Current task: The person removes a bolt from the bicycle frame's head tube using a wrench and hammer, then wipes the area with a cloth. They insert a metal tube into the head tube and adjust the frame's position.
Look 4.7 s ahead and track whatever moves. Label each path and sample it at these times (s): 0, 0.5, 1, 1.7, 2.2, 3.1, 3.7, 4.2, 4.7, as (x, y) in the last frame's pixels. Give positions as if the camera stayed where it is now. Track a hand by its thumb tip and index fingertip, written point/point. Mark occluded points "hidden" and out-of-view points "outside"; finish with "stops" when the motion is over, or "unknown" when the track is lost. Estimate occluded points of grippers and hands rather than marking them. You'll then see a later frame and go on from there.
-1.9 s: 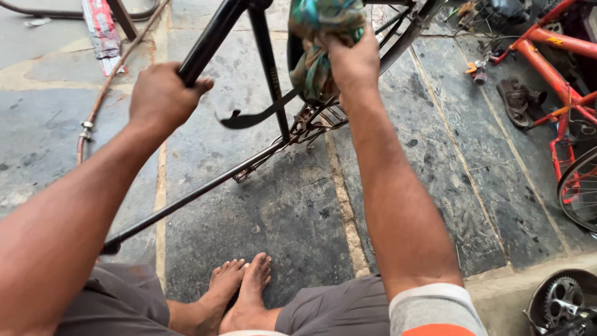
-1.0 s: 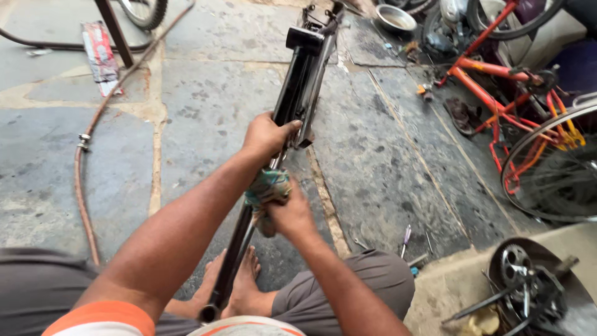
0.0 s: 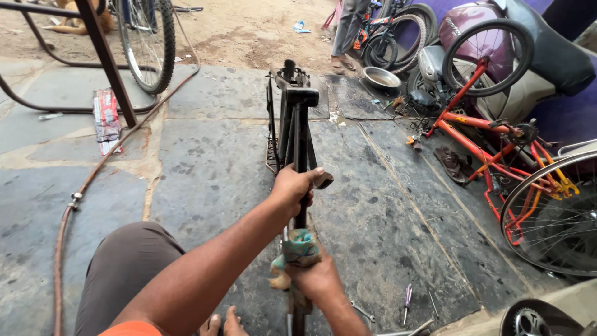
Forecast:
black bicycle frame: (297, 154) (334, 156) (347, 162) (349, 160) (340, 172) (310, 202) (307, 200) (302, 204) (302, 203)
green and tan cloth: (297, 257) (389, 251) (403, 258) (427, 232) (431, 230) (409, 211) (375, 164) (373, 203) (373, 143)
left hand: (322, 168)/(312, 174) (392, 178)/(382, 180) (359, 185)/(355, 191) (309, 118)/(304, 98) (287, 125)/(272, 129) unknown
right hand: (283, 266)/(292, 246) (380, 261)/(389, 243) (388, 267)/(414, 249) (431, 233)/(439, 228) (435, 228)/(442, 225) (408, 217)/(422, 199) (378, 179)/(381, 166) (374, 206)/(386, 195) (376, 164)/(381, 149)

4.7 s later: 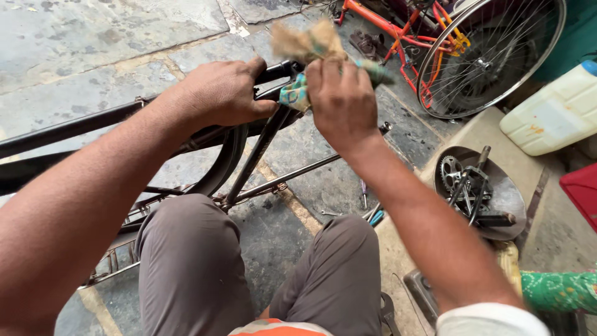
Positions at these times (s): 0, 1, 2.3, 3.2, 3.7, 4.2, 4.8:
black bicycle frame: (256, 155) (258, 152) (250, 155) (253, 157) (240, 140) (257, 153) (266, 145)
green and tan cloth: (312, 58) (320, 145) (343, 64) (318, 84) (284, 146) (356, 79) (313, 195)
right hand: (322, 84)/(323, 64) (316, 157)/(325, 141) (323, 97)/(323, 83) (325, 84)/(327, 74) (314, 120)/(309, 118) (319, 97)/(320, 89) (321, 161)/(320, 150)

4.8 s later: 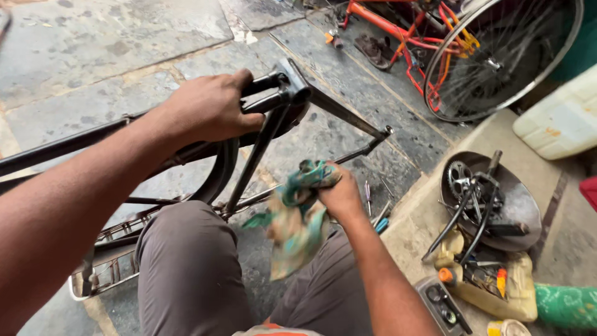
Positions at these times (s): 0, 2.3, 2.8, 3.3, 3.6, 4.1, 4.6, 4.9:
green and tan cloth: (297, 213) outside stops
black metal axle spindle: (446, 302) (450, 300) (480, 264) (416, 200) (377, 145) (354, 123) (341, 104) (335, 99)
right hand: (315, 171)/(314, 160) (448, 306)/(454, 302) (491, 270)/(499, 251) (439, 209)/(436, 198) (385, 164)/(397, 157) (336, 146)/(354, 144) (313, 125)/(326, 122) (309, 119)/(321, 115)

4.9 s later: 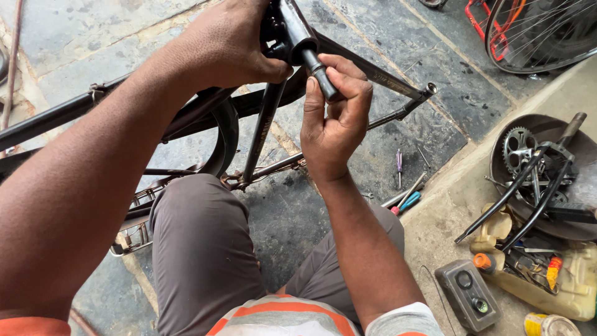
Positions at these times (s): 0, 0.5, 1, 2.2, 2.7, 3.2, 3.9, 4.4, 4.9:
black metal axle spindle: (309, 58) (296, 39) (295, 37) hidden hidden hidden (311, 41) (309, 34) (310, 32)
round metal bearing cup: (480, 305) (480, 305) (480, 305) (479, 305) (458, 248) (379, 153) (315, 73) (304, 53) (298, 51)
left hand: (283, 72)/(277, 6) (284, 52)/outside outside/(270, 1) unknown
right hand: (312, 82)/(326, 77) (298, 69)/(313, 60) (303, 73)/(320, 66) (467, 305)/(487, 297) (463, 257)/(467, 242) (379, 163)/(391, 139) (309, 83)/(336, 61) (299, 63)/(323, 41) (294, 63)/(309, 40)

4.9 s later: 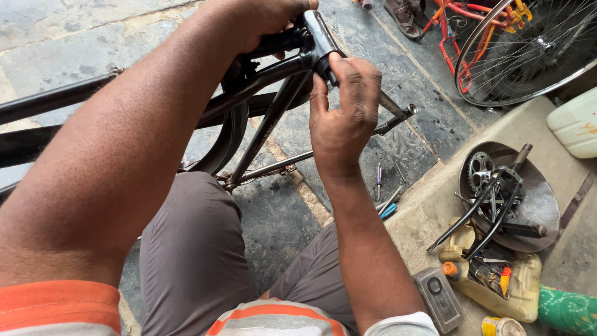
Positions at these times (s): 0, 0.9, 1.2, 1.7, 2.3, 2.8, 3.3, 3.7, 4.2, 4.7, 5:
left hand: (314, 2)/(307, 25) (318, 1)/(300, 32) (319, 4)/(292, 32) (316, 5)/(291, 34) (318, 9)/(292, 37) (320, 9)/(292, 37) (320, 10)/(290, 35) (325, 9)/(299, 39) stops
right hand: (312, 75)/(332, 57) (347, 54)/(327, 95) (317, 73)/(346, 73) (312, 80)/(344, 73) (319, 66)/(338, 84) (319, 70)/(339, 84) (317, 70)/(340, 80) (309, 78)/(348, 77) (317, 65)/(346, 72) (345, 55)/(330, 95) (321, 66)/(341, 82)

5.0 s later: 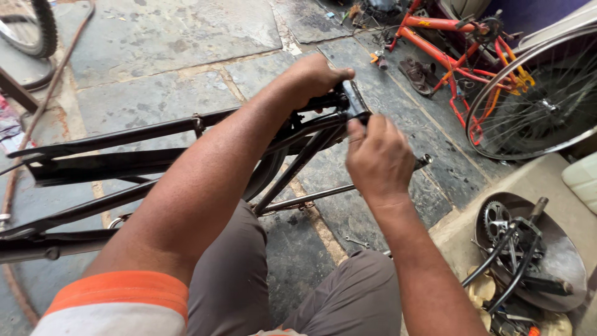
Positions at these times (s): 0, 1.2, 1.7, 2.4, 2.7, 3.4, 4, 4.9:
left hand: (356, 74)/(332, 95) (357, 73)/(333, 92) (356, 74)/(333, 94) (359, 59)/(336, 60) (343, 111)/(333, 67) (323, 129)/(328, 67) (320, 129)/(323, 68) (321, 131)/(323, 75)
right hand: (353, 118)/(368, 131) (344, 127)/(374, 126) (352, 116)/(374, 124) (364, 109)/(364, 132) (343, 125)/(372, 121) (349, 126)/(375, 120) (354, 120)/(364, 136) (351, 122)/(369, 128)

